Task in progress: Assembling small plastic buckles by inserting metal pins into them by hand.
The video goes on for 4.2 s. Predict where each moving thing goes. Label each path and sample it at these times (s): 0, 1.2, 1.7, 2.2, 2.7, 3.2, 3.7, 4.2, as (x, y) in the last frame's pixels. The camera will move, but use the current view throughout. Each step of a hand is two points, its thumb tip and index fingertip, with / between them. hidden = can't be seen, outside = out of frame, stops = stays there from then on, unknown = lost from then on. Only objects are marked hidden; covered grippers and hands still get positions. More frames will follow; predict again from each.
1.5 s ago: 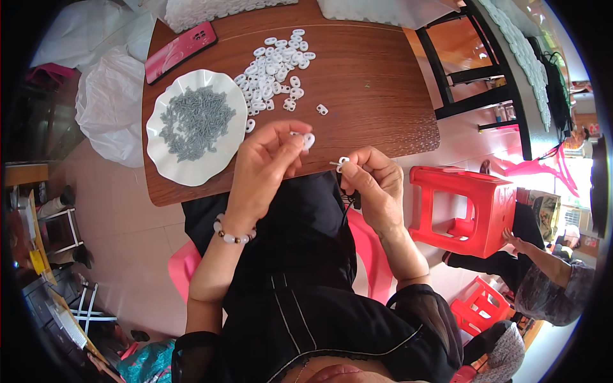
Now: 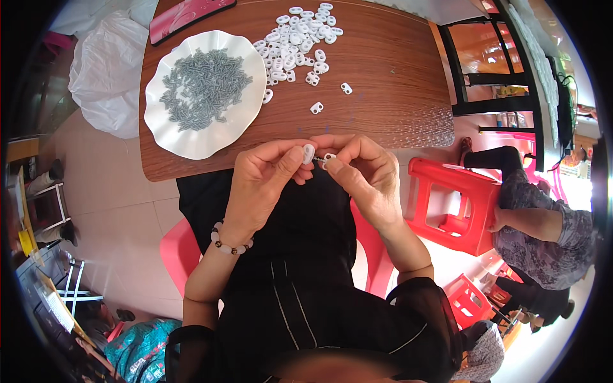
white oval plastic buckle housing: (307, 154) hidden (313, 164) (316, 177) (316, 187) (319, 195) (319, 199) (323, 198)
white two-hole plastic buckle insert: (329, 161) (325, 165) (323, 167) (325, 182) (323, 192) (324, 198) (325, 201) hidden
right hand: (334, 163)/(335, 171) (330, 168)/(334, 173) (326, 172)/(330, 175) (322, 189)/(315, 151) (320, 211)/(300, 165) (319, 216)/(301, 180) (318, 216)/(301, 184) (315, 210)/(303, 188)

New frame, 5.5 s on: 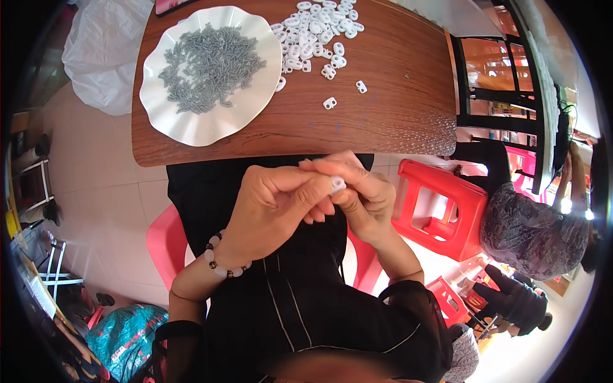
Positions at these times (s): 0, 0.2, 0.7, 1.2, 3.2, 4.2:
white oval plastic buckle housing: (336, 185) (329, 170) (330, 156) (329, 154) hidden hidden
left hand: (328, 184)/(335, 194) (319, 169)/(331, 178) (319, 154)/(331, 164) (323, 155)/(333, 163) (316, 129)/(325, 137) (318, 147)/(327, 155)
right hand: (337, 199)/(317, 163) (340, 181)/(317, 139) (346, 156)/(315, 135) (346, 149)/(315, 133) outside (346, 69)/(343, 57)

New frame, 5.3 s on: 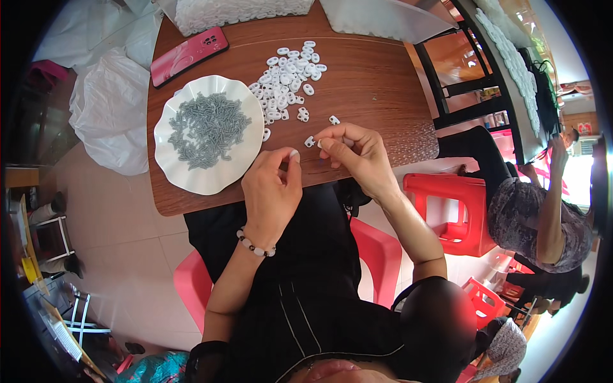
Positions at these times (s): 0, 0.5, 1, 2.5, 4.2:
white two-hole plastic buckle insert: (321, 144) (322, 166) (318, 192) (322, 175) (313, 177)
left hand: (297, 158)/(290, 150) (301, 164)/(302, 158) (312, 192)/(316, 193) (205, 143)/(203, 140) (209, 90)/(210, 90)
right hand: (327, 140)/(319, 141) (329, 159)/(318, 144) (325, 188)/(307, 163) (328, 173)/(326, 175) (318, 176)/(318, 179)

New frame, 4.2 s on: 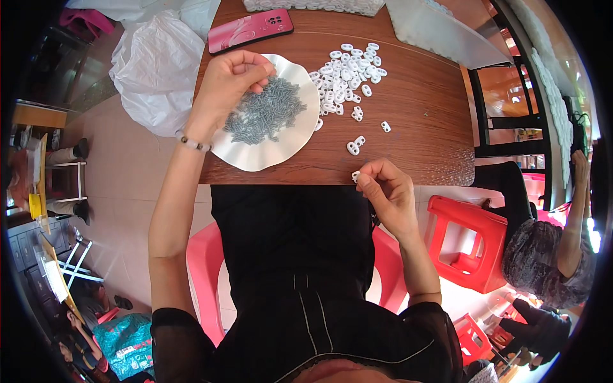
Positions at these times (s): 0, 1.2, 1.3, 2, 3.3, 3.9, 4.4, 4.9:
white two-hole plastic buckle insert: (356, 176) hidden hidden hidden hidden hidden (364, 180) (362, 189)
small metal spring pin: hidden (338, 166) (338, 166) hidden hidden (353, 177) (352, 182) (354, 188)
left hand: (270, 67)/(270, 68) (331, 162)/(336, 154) (331, 162)/(336, 154) (297, 120)/(302, 115) (268, 111)/(265, 103) (348, 176)/(350, 176) (346, 181)/(346, 180) (348, 189)/(348, 186)
right hand: (362, 177)/(361, 179) (348, 173)/(345, 168) (346, 173)/(344, 168) (310, 124)/(308, 123) (304, 113)/(306, 112) (361, 178)/(362, 176) (370, 181)/(365, 172) (367, 188)/(366, 191)

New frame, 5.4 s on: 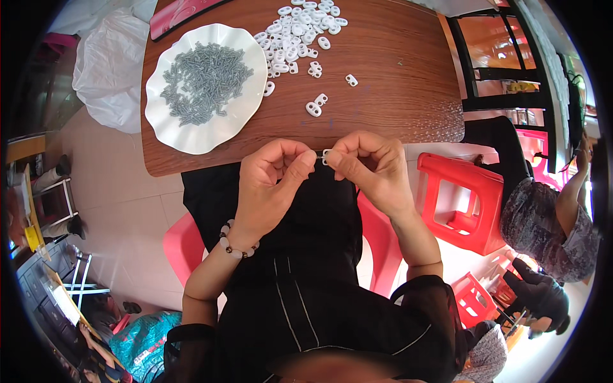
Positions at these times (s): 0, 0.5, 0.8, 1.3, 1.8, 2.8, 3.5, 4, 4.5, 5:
white oval plastic buckle housing: (313, 109) (313, 109) (313, 109) (313, 109) (313, 109) (313, 109) (313, 109) (319, 110) (339, 145) (337, 156)
white two-hole plastic buckle insert: (327, 157) (325, 158) (323, 159) (321, 159) (321, 161) (324, 151) (370, 131) (371, 132) (358, 134) (351, 142)
small metal spring pin: (319, 157) (318, 158) (318, 160) hidden hidden (318, 152) (362, 127) (363, 128) (351, 129) (344, 138)
left hand: (312, 159)/(313, 157) (313, 160)/(314, 157) (314, 159)/(314, 158) (313, 161)/(313, 161) (312, 162)/(313, 161) (303, 148)/(313, 150) (322, 118)/(321, 93) (317, 116)/(311, 107) (332, 153)/(334, 137) (329, 157)/(337, 150)

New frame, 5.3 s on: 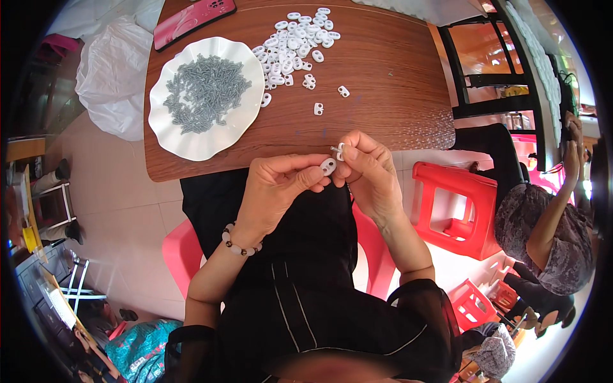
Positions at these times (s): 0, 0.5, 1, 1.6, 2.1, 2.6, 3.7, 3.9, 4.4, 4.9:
white oval plastic buckle housing: (328, 167) (318, 165) (307, 161) (309, 163) (309, 164) (310, 171) (317, 183) (317, 184) (317, 187) (317, 190)
white two-hole plastic buckle insert: (341, 151) (332, 156) (326, 168) (326, 168) (321, 169) (319, 174) (326, 188) stops
small metal spring pin: (334, 148) (324, 153) (317, 166) (318, 167) hidden hidden hidden hidden hidden hidden
left hand: (321, 172)/(327, 158) (308, 166)/(317, 158) (295, 162)/(306, 153) (298, 165)/(308, 157) (301, 167)/(307, 156) (303, 173)/(312, 163) (308, 183)/(318, 182) (308, 183)/(317, 182) (311, 188)/(319, 188) (310, 189)/(318, 191)
right hand: (351, 146)/(342, 152) (342, 153)/(337, 157) (332, 167)/(332, 172) (331, 167)/(332, 173) (326, 169)/(328, 174) (325, 177)/(326, 175) (325, 200)/(303, 169) (321, 202)/(302, 171) (314, 203)/(301, 173) (312, 201)/(302, 177)

